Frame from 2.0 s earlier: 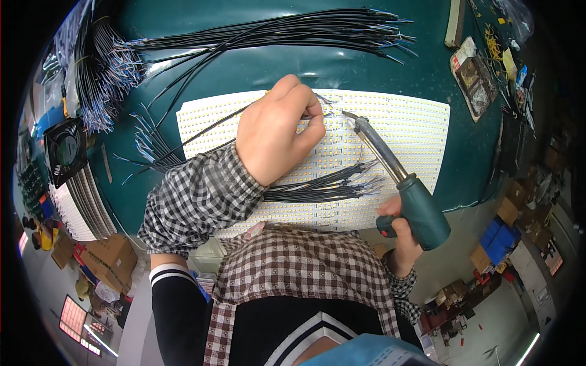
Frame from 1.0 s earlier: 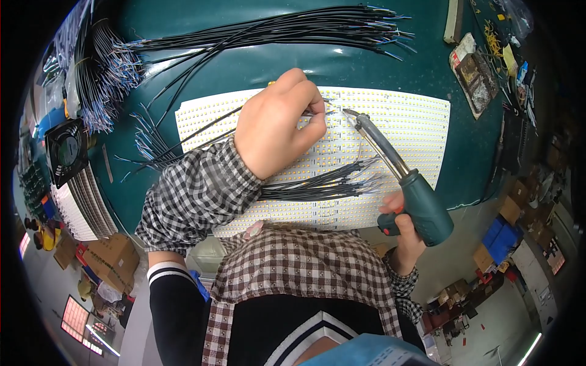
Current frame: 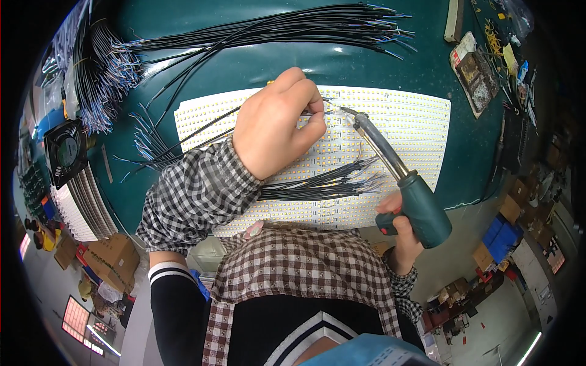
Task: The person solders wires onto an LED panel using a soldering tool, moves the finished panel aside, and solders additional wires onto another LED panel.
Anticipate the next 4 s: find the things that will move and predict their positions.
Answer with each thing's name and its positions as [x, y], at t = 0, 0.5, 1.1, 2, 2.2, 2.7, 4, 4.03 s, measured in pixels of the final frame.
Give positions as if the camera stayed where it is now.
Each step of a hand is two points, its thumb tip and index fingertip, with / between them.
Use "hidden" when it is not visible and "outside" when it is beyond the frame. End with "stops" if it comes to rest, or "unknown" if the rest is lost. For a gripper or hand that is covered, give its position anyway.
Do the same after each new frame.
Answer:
green soldering gun: [413, 188] [419, 188] [440, 200] [434, 190] [430, 191] [414, 195] stops
black two-core cable: [227, 132] [227, 132] [226, 118] stops
black two-core cable: hidden hidden [243, 171] [229, 147] stops
right hand: [395, 217]/[390, 201] [403, 220]/[395, 200] [424, 229]/[418, 201] [419, 218]/[412, 192] [415, 220]/[410, 191] [397, 225]/[393, 203] [393, 224]/[389, 206] [393, 225]/[389, 205]

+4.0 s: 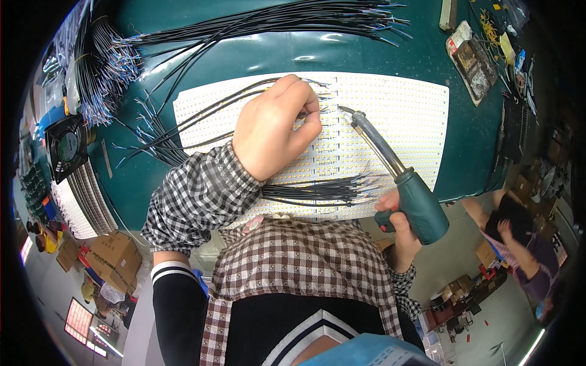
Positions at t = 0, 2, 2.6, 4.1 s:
green soldering gun: [410, 185] [414, 184] [433, 185] [440, 184]
black two-core cable: [228, 135] hidden [228, 109] [228, 109]
black two-core cable: hidden hidden [238, 176] [234, 139]
right hand: [394, 214]/[390, 196] [398, 215]/[392, 192] [419, 214]/[412, 183] [429, 214]/[428, 169]

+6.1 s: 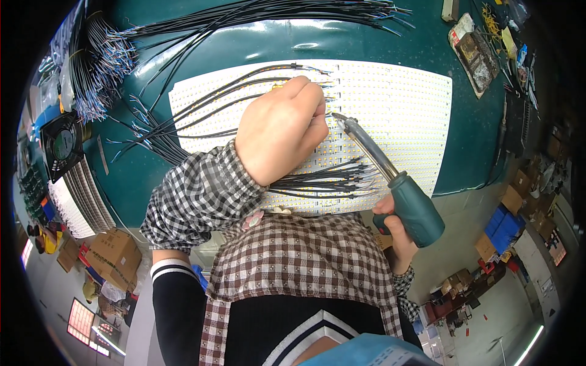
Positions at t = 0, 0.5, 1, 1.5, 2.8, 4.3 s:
green soldering gun: [405, 189] [411, 188] [421, 187] [420, 187] [407, 189] [438, 189]
right hand: [377, 218]/[399, 180] [395, 219]/[391, 199] [400, 216]/[400, 188] [400, 215]/[400, 187] [391, 216]/[386, 202] [422, 217]/[414, 191]

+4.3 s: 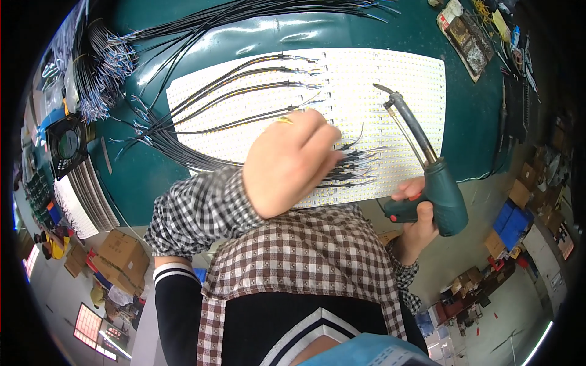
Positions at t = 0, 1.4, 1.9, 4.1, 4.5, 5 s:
green soldering gun: [438, 176] [442, 176] [441, 176] [399, 180] [404, 180] [418, 179]
black two-core cable: hidden [227, 156] [226, 150] [231, 139] stops
left hand: [332, 150]/[333, 136] [310, 121]/[321, 104] [297, 118]/[295, 112] [308, 112]/[303, 107] [306, 113]/[301, 110] [305, 107]/[308, 100]
right hand: [422, 206]/[415, 181] [431, 205]/[419, 177] [427, 206]/[420, 175] [374, 209]/[388, 180] [385, 208]/[384, 195] [403, 209]/[395, 187]

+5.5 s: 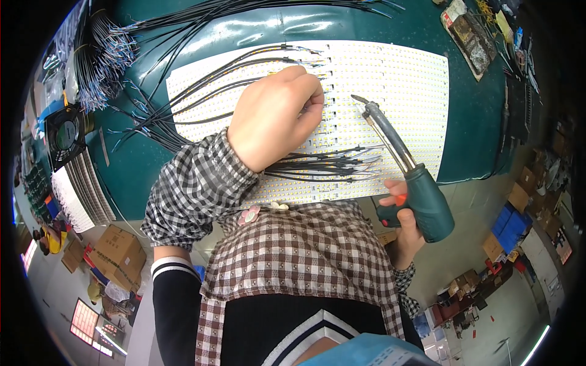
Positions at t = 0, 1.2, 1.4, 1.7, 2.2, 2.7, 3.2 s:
green soldering gun: [419, 181] [403, 181] [402, 181] [410, 182] [424, 185] [442, 177] [450, 168]
black two-core cable: [233, 132] [234, 130] [234, 130] [234, 131] [216, 135] [216, 135] hidden
left hand: [314, 105]/[311, 103] [315, 105]/[312, 101] [316, 105]/[313, 100] [314, 105]/[314, 100] [314, 116]/[313, 101] [304, 147]/[299, 137] [278, 135]/[275, 127]
right hand: [397, 210]/[399, 183] [384, 209]/[383, 198] [375, 209]/[393, 177] [393, 213]/[388, 190] [406, 213]/[399, 189] [429, 201]/[421, 184] [440, 192]/[429, 176]

